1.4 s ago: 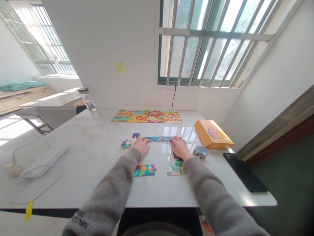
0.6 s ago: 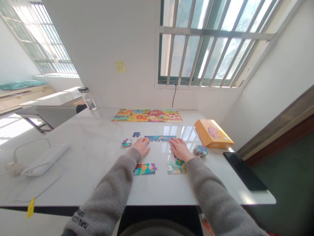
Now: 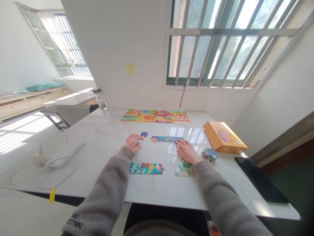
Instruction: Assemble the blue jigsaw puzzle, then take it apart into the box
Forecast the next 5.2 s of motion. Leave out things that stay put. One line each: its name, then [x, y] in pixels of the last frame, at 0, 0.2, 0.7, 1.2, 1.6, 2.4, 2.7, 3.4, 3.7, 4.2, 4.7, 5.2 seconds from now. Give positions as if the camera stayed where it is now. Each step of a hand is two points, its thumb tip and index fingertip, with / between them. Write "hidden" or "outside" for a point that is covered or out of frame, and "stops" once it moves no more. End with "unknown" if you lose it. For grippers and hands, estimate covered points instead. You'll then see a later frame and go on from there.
teal and white flower puzzle piece: [136, 142] [136, 142] [135, 141] [167, 168] [173, 173] [172, 179] stops
left hand: [139, 144]/[143, 141] [131, 146]/[135, 142] [135, 145]/[136, 142] [164, 170]/[166, 167] [167, 173]/[170, 170] [162, 167]/[165, 166] [134, 168]/[137, 162] [158, 176]/[161, 165] [161, 175]/[162, 164] [161, 174]/[161, 165] [163, 174]/[163, 165] [165, 175]/[164, 166]
right hand: [178, 148]/[176, 142] [179, 147]/[176, 142] [179, 148]/[176, 142] [180, 152]/[176, 145] [185, 166]/[178, 163] [183, 176]/[175, 172] stops

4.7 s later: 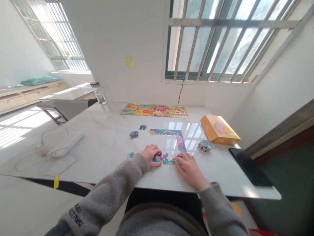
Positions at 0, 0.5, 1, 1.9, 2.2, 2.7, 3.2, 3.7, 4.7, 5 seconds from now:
left hand: [160, 163]/[160, 156] [162, 164]/[162, 156] [162, 164]/[162, 156] [161, 162]/[160, 154] [130, 157]/[131, 154] [130, 160]/[131, 158] [129, 160]/[131, 158] [130, 159]/[132, 156] [143, 131]/[146, 129] [139, 133]/[140, 126]
right hand: [178, 163]/[173, 160] [178, 163]/[173, 160] [178, 163]/[173, 160] [169, 167]/[164, 161] [168, 169]/[162, 160] [170, 167]/[164, 160] [183, 164]/[178, 158] stops

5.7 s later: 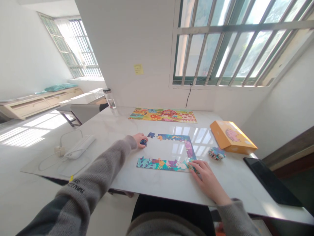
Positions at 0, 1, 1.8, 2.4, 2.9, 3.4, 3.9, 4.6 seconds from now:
blue and teal puzzle piece: [144, 142] [169, 150] [169, 150] [169, 152] [169, 149] [170, 145] stops
purple and red puzzle piece: [144, 144] [170, 152] stops
left hand: [144, 147]/[147, 142] [147, 137]/[152, 132] [146, 135]/[147, 131] [162, 150]/[165, 148] [166, 153]/[167, 146] [168, 150]/[167, 145] stops
right hand: [192, 170]/[188, 165] [192, 170]/[188, 165] [192, 167]/[187, 161] [171, 155]/[166, 153] [170, 153]/[168, 143] [173, 144]/[173, 136] [173, 145]/[172, 139] [172, 147]/[173, 137]

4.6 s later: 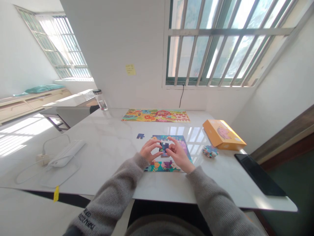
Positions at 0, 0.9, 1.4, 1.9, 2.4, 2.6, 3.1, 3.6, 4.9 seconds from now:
blue and teal puzzle piece: [164, 147] [165, 148] [151, 149] [139, 156] [138, 156] [138, 157] [138, 156] [137, 152] [138, 145]
left hand: [163, 152]/[162, 149] [161, 152]/[162, 150] [148, 153]/[148, 149] [136, 159]/[135, 158] [134, 159]/[136, 157] [135, 159]/[136, 158] [133, 159]/[136, 158] [132, 155]/[132, 154] [133, 146]/[135, 146]
right hand: [167, 148]/[167, 138] [169, 147]/[169, 143] [168, 148]/[167, 144] [158, 160]/[154, 161] [146, 169]/[139, 165] [144, 170]/[139, 166] [144, 172]/[138, 166] [144, 172]/[140, 166] [168, 155]/[167, 154]

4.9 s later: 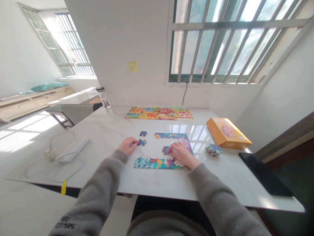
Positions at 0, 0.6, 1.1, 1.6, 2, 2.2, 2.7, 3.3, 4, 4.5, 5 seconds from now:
blue and teal puzzle piece: [142, 142] [142, 142] [142, 142] [142, 142] [142, 142] [141, 143] [145, 148] [142, 143] [147, 149] [147, 145] [148, 146]
purple and red puzzle piece: [166, 150] [156, 149] [155, 151] [159, 151] [161, 151] [160, 152] [159, 149] [158, 147] [155, 146] [151, 151] [151, 152]
left hand: [136, 144]/[138, 144] [149, 146]/[149, 143] [153, 149]/[152, 145] [148, 144]/[147, 144] [133, 145]/[136, 143] [137, 145]/[140, 142] [143, 150]/[144, 148] [140, 145]/[142, 144] [145, 152]/[146, 149] [143, 146]/[145, 145] [141, 149]/[148, 149]
right hand: [171, 153]/[170, 152] [160, 155]/[159, 148] [159, 158]/[155, 153] [162, 157]/[160, 151] [164, 156]/[163, 151] [163, 157]/[161, 154] [161, 153]/[160, 151] [161, 151]/[159, 147] [158, 150]/[158, 147] [154, 155]/[154, 152] [154, 155]/[153, 152]

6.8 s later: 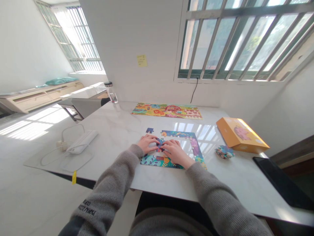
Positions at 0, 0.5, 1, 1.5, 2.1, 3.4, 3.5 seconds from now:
right hand: [163, 151]/[160, 149] [169, 146]/[165, 145] [162, 151]/[161, 144] [162, 151]/[162, 147] [164, 145]/[161, 145] [168, 149]/[162, 148] [168, 148]/[163, 147]

